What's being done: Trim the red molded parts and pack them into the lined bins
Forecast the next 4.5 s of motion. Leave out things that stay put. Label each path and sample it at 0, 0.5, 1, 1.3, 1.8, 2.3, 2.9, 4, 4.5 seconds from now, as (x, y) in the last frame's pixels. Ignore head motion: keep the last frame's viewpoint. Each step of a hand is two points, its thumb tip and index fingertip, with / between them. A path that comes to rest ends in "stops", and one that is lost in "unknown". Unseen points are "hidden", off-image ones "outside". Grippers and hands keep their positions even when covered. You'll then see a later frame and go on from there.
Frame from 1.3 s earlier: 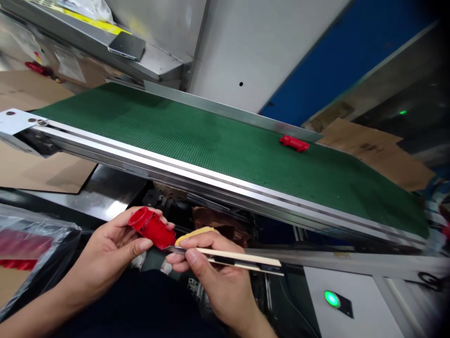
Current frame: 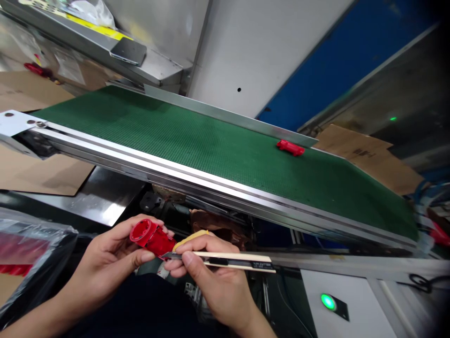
cream utility knife: (219, 261) (235, 261) (223, 255) (224, 253) (222, 255) (221, 281) (223, 291) (220, 233) (224, 237)
red molded plastic tube: (153, 238) (150, 231) (153, 232) (154, 231) (154, 230) (156, 230) (162, 243) (159, 249) (164, 248)
left hand: (159, 247)/(159, 225) (155, 239)/(153, 218) (156, 243)/(157, 220) (159, 240)/(157, 218) (157, 240)/(158, 219) (159, 240)/(157, 216) (163, 241)/(169, 224) (166, 230)/(181, 233) (166, 229)/(172, 246)
right hand: (182, 254)/(175, 254) (195, 252)/(188, 248) (186, 251)/(179, 247) (187, 250)/(179, 247) (184, 251)/(178, 247) (174, 278)/(172, 262) (173, 293)/(167, 276) (183, 239)/(186, 250) (186, 233)/(193, 246)

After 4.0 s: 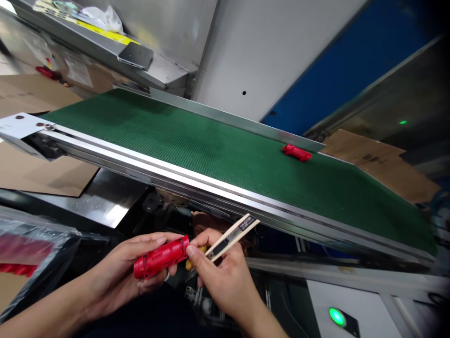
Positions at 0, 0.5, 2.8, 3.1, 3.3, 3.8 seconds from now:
cream utility knife: (225, 242) (229, 247) hidden hidden outside outside
red molded plastic tube: hidden hidden (421, 204) (389, 226) (372, 240) (352, 240)
left hand: (170, 237)/(185, 241) (170, 235)/(175, 253) (442, 205)/(425, 203) (396, 212)/(371, 215) (375, 223)/(360, 230) (350, 221)/(344, 232)

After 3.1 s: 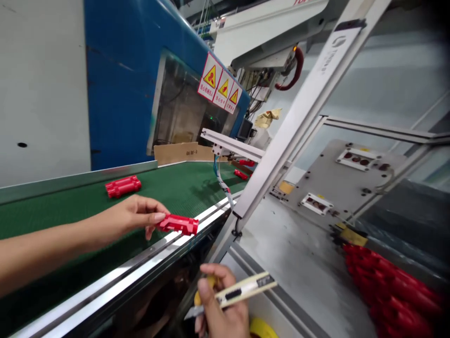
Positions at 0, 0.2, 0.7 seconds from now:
cream utility knife: hidden (219, 294) outside
red molded plastic tube: (177, 224) (159, 263) (141, 288)
left hand: (169, 215)/(170, 221) (143, 254)/(151, 260) (123, 274)/(141, 276)

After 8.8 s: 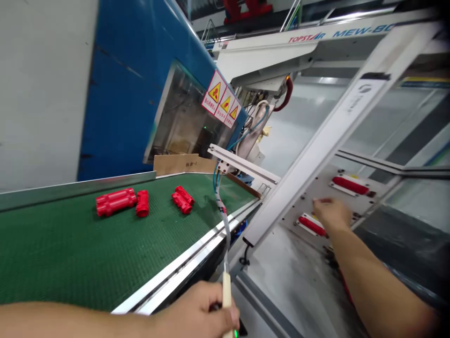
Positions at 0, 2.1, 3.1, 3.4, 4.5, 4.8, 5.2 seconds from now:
cream utility knife: (227, 302) outside hidden hidden hidden hidden hidden
red molded plastic tube: (143, 203) outside hidden hidden hidden hidden hidden
left hand: (252, 316)/(234, 323) (134, 327)/(146, 311) unknown
right hand: (317, 195)/(318, 204) outside unknown

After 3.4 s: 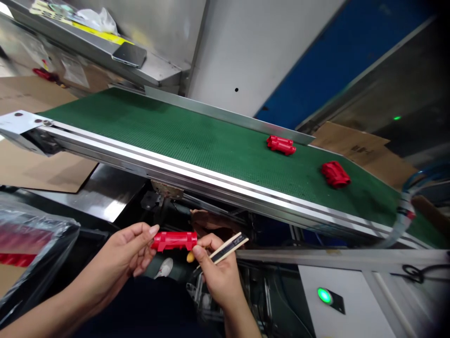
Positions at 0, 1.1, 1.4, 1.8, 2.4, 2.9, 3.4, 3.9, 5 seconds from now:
cream utility knife: (221, 253) (217, 258) (216, 259) (221, 258) (212, 245) (208, 247) (203, 255) (206, 253) (227, 251)
red molded plastic tube: (174, 241) (168, 229) (165, 229) (162, 231) (159, 230) (161, 227) (167, 220) (164, 225) (160, 229)
left hand: (159, 227)/(153, 244) (159, 238)/(159, 224) (163, 237)/(166, 215) (170, 224)/(177, 223) (163, 216)/(171, 234) (163, 217)/(173, 224) (165, 226)/(163, 218) (159, 224)/(165, 217) (160, 220)/(169, 220)
right hand: (194, 245)/(195, 252) (188, 242)/(185, 245) (185, 242)/(181, 245) (192, 238)/(189, 224) (178, 239)/(180, 226) (183, 232)/(182, 222) (186, 240)/(184, 227) (179, 239)/(180, 225) (210, 260)/(195, 259)

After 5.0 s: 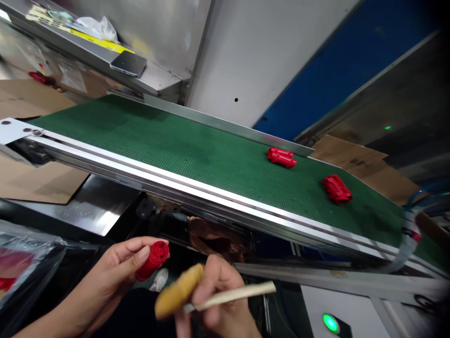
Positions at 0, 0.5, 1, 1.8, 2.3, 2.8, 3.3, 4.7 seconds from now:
cream utility knife: (229, 296) (208, 303) (199, 316) (234, 278) (217, 309) (216, 296) (223, 300) (215, 252)
red molded plastic tube: (153, 260) (140, 280) (135, 285) (135, 288) (140, 276) (139, 275) (139, 274) (142, 268)
left hand: (153, 247)/(164, 243) (150, 244)/(157, 266) (145, 250)/(152, 272) (150, 247)/(155, 283) (152, 243)/(158, 268) (151, 241)/(156, 263) (153, 242)/(156, 266) (151, 248)/(155, 262)
right hand: (209, 313)/(191, 303) (165, 295)/(165, 274) (162, 295)/(161, 281) (201, 266)/(200, 256) (172, 292)/(170, 277) (176, 283)/(175, 268) (177, 314)/(170, 296) (181, 249)/(181, 259)

